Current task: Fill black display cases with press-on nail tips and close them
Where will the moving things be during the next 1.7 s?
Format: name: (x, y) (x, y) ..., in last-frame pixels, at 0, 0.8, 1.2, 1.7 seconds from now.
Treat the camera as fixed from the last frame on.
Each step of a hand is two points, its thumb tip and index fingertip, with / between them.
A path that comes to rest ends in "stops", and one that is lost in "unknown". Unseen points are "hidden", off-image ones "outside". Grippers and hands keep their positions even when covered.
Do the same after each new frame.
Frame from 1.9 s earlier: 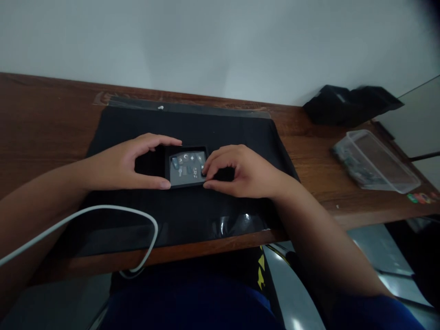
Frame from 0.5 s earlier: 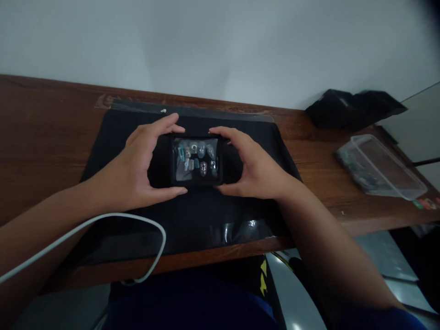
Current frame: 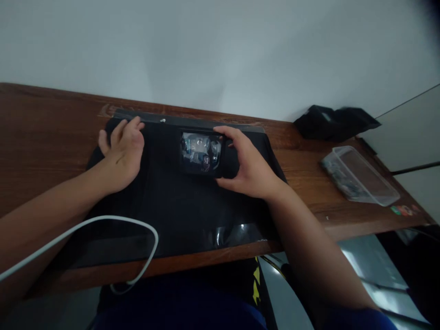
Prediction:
black display case filled with nail tips: (201, 153) (199, 159) (195, 154) (184, 164)
left hand: (137, 130)/(137, 119) (148, 135)/(136, 128) (165, 143)/(181, 168) (182, 170)/(177, 171)
right hand: (221, 178)/(209, 130) (216, 195)/(208, 143) (206, 190)/(210, 131) (198, 197)/(197, 139)

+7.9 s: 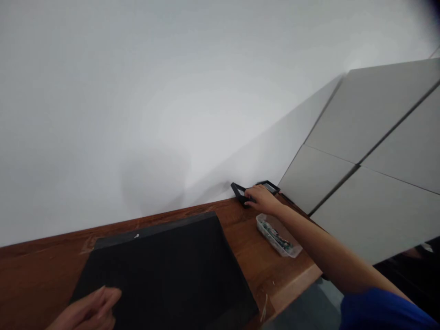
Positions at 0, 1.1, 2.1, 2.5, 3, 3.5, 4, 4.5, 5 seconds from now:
empty black hinged display case: (241, 192) (118, 273) (115, 274) (85, 296) (78, 282) (89, 269) (99, 266) (110, 274) (124, 270)
left hand: (108, 284)/(96, 317) (97, 277)/(132, 248) (113, 309)/(121, 245) outside/(102, 254) (57, 265)/(106, 252) (70, 258)/(113, 253) (96, 287)/(106, 253) (110, 285)/(115, 263) (129, 283)/(126, 265)
right hand: (246, 202)/(246, 198) (125, 292)/(128, 286) (114, 318)/(119, 242) outside/(102, 244) outside/(72, 253) (84, 311)/(96, 243) (85, 315)/(100, 237) (104, 320)/(107, 255) (120, 313)/(121, 255)

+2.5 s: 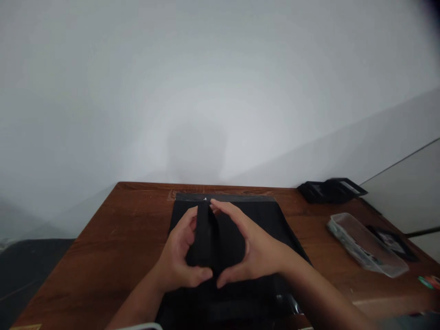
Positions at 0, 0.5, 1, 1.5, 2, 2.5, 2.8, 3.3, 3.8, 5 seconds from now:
empty black hinged display case: (204, 238) (196, 226) (196, 218) (200, 218) (203, 226) (210, 226) (223, 233) (223, 231) (224, 234) (229, 241)
left hand: (211, 277)/(207, 210) (184, 208)/(203, 208) (187, 205)/(204, 210) (207, 234)/(197, 209) (212, 236)/(202, 219) (220, 239)/(208, 223) (230, 246)/(219, 231) (213, 237)/(220, 225) (207, 251)/(217, 229) (221, 240)/(221, 235)
right hand: (221, 290)/(214, 202) (200, 267)/(190, 202) (202, 249)/(196, 199) (200, 252)/(194, 194) (208, 260)/(195, 210) (215, 259)/(203, 213) (231, 262)/(216, 221) (237, 235)/(217, 214) (240, 222)/(231, 218) (241, 224)/(235, 226)

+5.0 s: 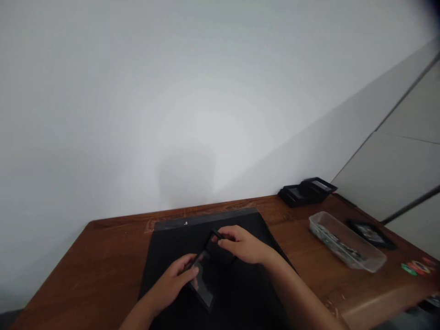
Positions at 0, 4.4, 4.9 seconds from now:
empty black hinged display case: (210, 266) (211, 257) (213, 257)

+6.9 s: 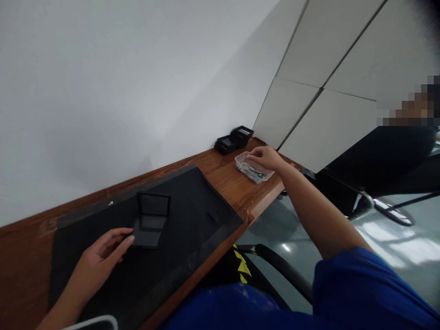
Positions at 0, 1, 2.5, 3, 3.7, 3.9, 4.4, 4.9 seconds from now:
silver glitter press-on nail tip: hidden (139, 243) (130, 242) (132, 241) stops
left hand: (134, 239)/(130, 234) (140, 247)/(140, 231) (130, 241)/(130, 242) (132, 243)/(131, 247) (141, 255)/(138, 254) (142, 262)/(142, 251) (133, 242)/(133, 239) (132, 243)/(135, 237)
right hand: (243, 157)/(249, 160) (132, 259)/(146, 250) (145, 243)/(150, 241) (148, 241)/(149, 240) (149, 234)/(143, 234) (151, 233)/(143, 232) (156, 232)/(147, 231) (158, 228)/(152, 228)

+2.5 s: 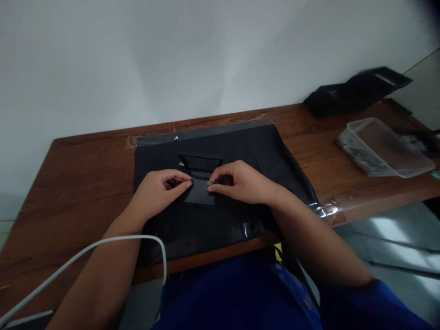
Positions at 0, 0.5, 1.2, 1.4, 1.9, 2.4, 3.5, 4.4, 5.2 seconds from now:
silver glitter press-on nail tip: (190, 182) (192, 183) (192, 180) (192, 180) (192, 181) (193, 182) (193, 183) (195, 188) (205, 178)
left hand: (192, 182)/(190, 182) (193, 185)/(190, 186) (203, 201)/(197, 197) (201, 207)/(199, 195) (193, 184)/(191, 180) (193, 184)/(193, 179) (194, 186)/(193, 181) (198, 189)/(192, 190) (209, 194)/(195, 190)
right hand: (206, 190)/(210, 191) (207, 189)/(207, 189) (208, 183)/(202, 180) (209, 183)/(202, 178) (217, 184)/(208, 179) (221, 182)/(214, 178) (206, 185)/(210, 183) (196, 192)/(200, 193) (194, 194)/(205, 184)

